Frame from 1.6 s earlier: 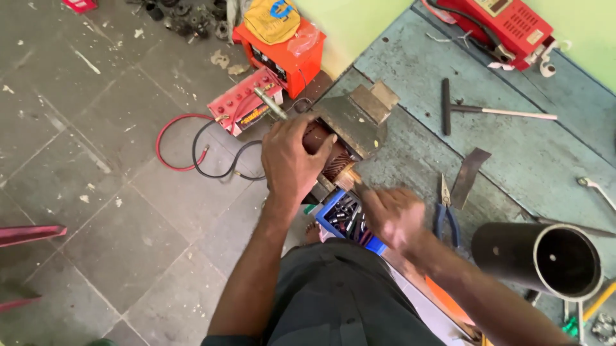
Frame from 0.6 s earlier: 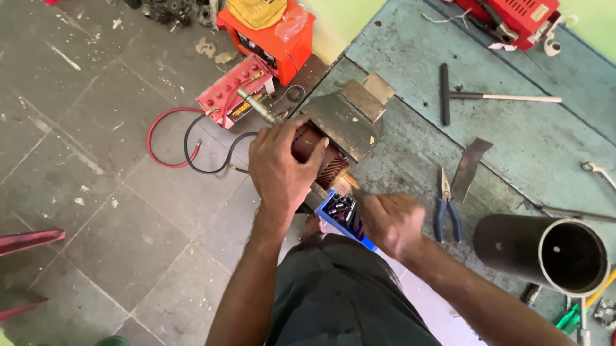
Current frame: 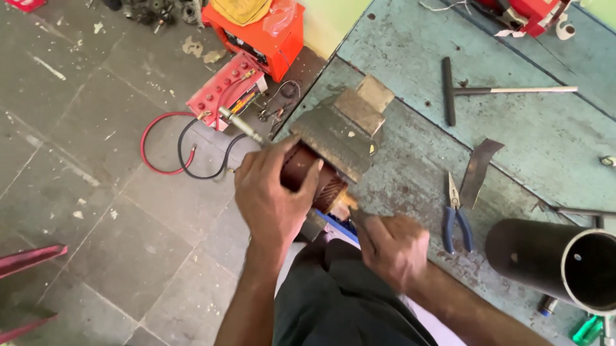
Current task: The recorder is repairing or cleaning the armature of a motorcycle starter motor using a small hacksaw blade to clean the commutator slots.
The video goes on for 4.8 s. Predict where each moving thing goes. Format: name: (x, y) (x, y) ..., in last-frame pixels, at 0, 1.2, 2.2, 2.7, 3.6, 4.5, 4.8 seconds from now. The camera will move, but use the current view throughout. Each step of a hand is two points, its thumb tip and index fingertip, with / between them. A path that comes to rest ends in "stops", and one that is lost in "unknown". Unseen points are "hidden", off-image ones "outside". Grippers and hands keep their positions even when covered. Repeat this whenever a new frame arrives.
starter motor armature: (304, 172) (306, 176) (303, 175) (302, 177) (304, 152) (312, 167) (313, 167)
small hacksaw blade: (355, 213) (355, 213) (358, 215) (383, 239) (363, 200) (363, 207) (364, 208)
left hand: (318, 163)/(295, 139) (317, 166)/(294, 146) (316, 166)/(292, 147) (313, 165)/(293, 147) (317, 141)/(296, 126) (322, 154)/(302, 141) (323, 152)/(302, 140)
right hand: (359, 221)/(362, 222) (361, 224)/(363, 221) (367, 226)/(363, 221) (400, 252)/(403, 247) (363, 200)/(371, 201) (358, 207)/(370, 207) (359, 210)/(371, 209)

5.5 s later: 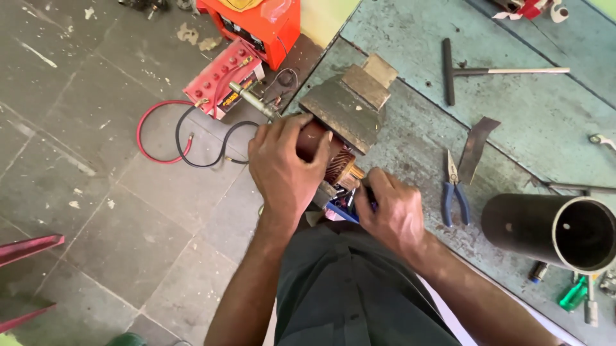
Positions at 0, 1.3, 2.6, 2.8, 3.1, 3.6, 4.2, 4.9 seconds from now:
right hand: (360, 187)/(370, 187) (363, 190)/(374, 195) (363, 189)/(372, 194) (362, 189)/(372, 192) (364, 192)/(375, 194) (363, 190)/(375, 193) (367, 200)/(373, 202) (367, 195)/(374, 198)

